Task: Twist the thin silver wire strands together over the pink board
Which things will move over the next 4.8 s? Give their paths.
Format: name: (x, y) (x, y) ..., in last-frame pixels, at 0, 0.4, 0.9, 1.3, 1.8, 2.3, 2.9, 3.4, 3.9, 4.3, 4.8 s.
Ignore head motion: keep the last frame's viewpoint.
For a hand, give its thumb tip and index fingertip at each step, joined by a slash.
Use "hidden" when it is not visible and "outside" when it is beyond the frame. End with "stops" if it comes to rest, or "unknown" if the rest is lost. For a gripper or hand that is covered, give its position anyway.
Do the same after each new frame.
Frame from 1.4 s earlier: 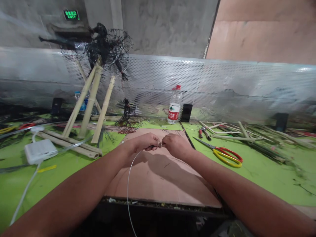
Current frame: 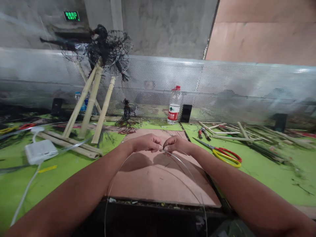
thin silver wire loop: (163, 151) (162, 149) (163, 152) (159, 148) (161, 146) stops
left hand: (162, 151)/(160, 153) (161, 149)/(160, 150) (161, 152)/(160, 154) (157, 148)/(155, 149) (159, 145)/(157, 148) (160, 146)/(157, 148) (160, 144)/(159, 148) (159, 146)/(155, 148) (159, 147)/(156, 149) stops
right hand: (166, 150)/(164, 151) (171, 152)/(166, 149) (165, 150)/(164, 151) (163, 149)/(159, 150) (163, 145)/(161, 149) (164, 146)/(164, 150) (164, 141)/(162, 148) (162, 146)/(163, 149) (164, 149)/(166, 151) (164, 138)/(160, 149) (162, 144)/(166, 151)

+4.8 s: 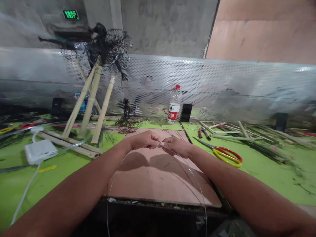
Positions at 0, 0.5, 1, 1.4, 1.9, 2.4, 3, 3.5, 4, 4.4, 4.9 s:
thin silver wire loop: (160, 145) (162, 152) (161, 150) (159, 147) (161, 146) (160, 147) (160, 147) (160, 144) (161, 147) stops
right hand: (161, 144)/(166, 150) (164, 153)/(168, 155) (164, 145)/(166, 147) (162, 149)/(165, 153) (166, 133)/(169, 142) (161, 152)/(162, 153) (162, 151)/(163, 153) (166, 147)/(164, 149) (163, 143)/(161, 151) (163, 153)/(164, 153) (162, 149)/(164, 150)

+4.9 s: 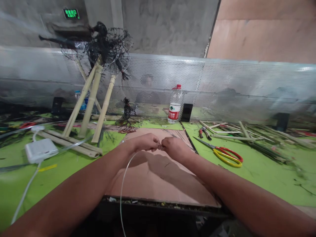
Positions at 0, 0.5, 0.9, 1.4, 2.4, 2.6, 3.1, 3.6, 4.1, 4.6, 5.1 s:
thin silver wire loop: (161, 147) (162, 141) (161, 140) (160, 140) (161, 144) stops
left hand: (159, 148)/(156, 150) (162, 141)/(154, 144) (161, 140)/(155, 144) (160, 139)/(155, 143) (158, 143)/(153, 146) (160, 145)/(156, 148) stops
right hand: (163, 149)/(164, 149) (165, 139)/(167, 142) (165, 139)/(166, 142) (163, 143)/(164, 147) (169, 134)/(170, 141) (170, 137)/(170, 140) (166, 153)/(163, 154) (165, 151)/(164, 154) (163, 144)/(160, 152) (164, 144)/(168, 148) (162, 145)/(167, 148)

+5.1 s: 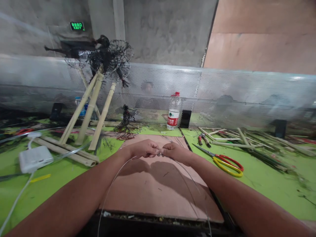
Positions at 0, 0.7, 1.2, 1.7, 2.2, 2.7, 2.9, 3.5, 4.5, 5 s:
left hand: (159, 153)/(157, 156) (160, 155)/(158, 157) (159, 154)/(157, 157) (160, 155)/(154, 156) (159, 150)/(153, 152) (158, 152)/(151, 152) (156, 153)/(149, 154) (158, 154)/(154, 156) stops
right hand: (160, 153)/(166, 156) (165, 157)/(162, 159) (163, 159)/(161, 160) (168, 151)/(166, 154) (166, 152)/(166, 155) (163, 162)/(163, 162) (161, 158)/(166, 163) (162, 154)/(162, 159) (163, 156)/(161, 156) (165, 155)/(164, 161)

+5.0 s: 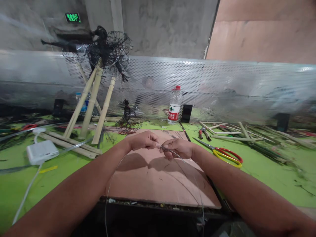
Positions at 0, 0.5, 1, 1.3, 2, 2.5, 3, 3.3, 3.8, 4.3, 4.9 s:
thin silver wire loop: (160, 146) (161, 141) (161, 144) (161, 146) (161, 145) (159, 143) (160, 135) (159, 137) (159, 137) (160, 134) (157, 138)
left hand: (160, 148)/(156, 150) (158, 141)/(155, 143) (159, 144)/(156, 146) (159, 147)/(156, 149) (162, 144)/(155, 146) (158, 143)/(155, 146) (155, 134)/(153, 138) (154, 139)/(153, 140) (153, 138)/(151, 138) (154, 136)/(152, 137) (154, 133)/(149, 145)
right hand: (166, 147)/(165, 154) (167, 142)/(163, 147) (164, 148)/(162, 148) (165, 145)/(164, 147) (163, 145)/(166, 146) (160, 148)/(164, 148) (171, 134)/(167, 140) (168, 138)/(166, 141) (167, 143)/(165, 144) (170, 140)/(165, 140) (167, 143)/(162, 143)

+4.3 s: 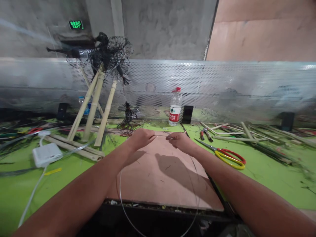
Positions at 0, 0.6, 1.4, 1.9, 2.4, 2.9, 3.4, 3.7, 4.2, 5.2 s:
thin silver wire loop: (160, 136) (158, 140) (158, 138) (160, 137) (161, 136) (161, 136) (161, 137) (161, 137) (160, 143) (160, 140)
left hand: (155, 138)/(153, 138) (155, 135)/(150, 146) (155, 138)/(151, 141) (154, 130)/(153, 138) (155, 139)/(156, 138) (156, 139)/(156, 138) (155, 140)/(153, 142) (155, 135)/(155, 139) (155, 146)/(152, 149) (155, 146)/(152, 146)

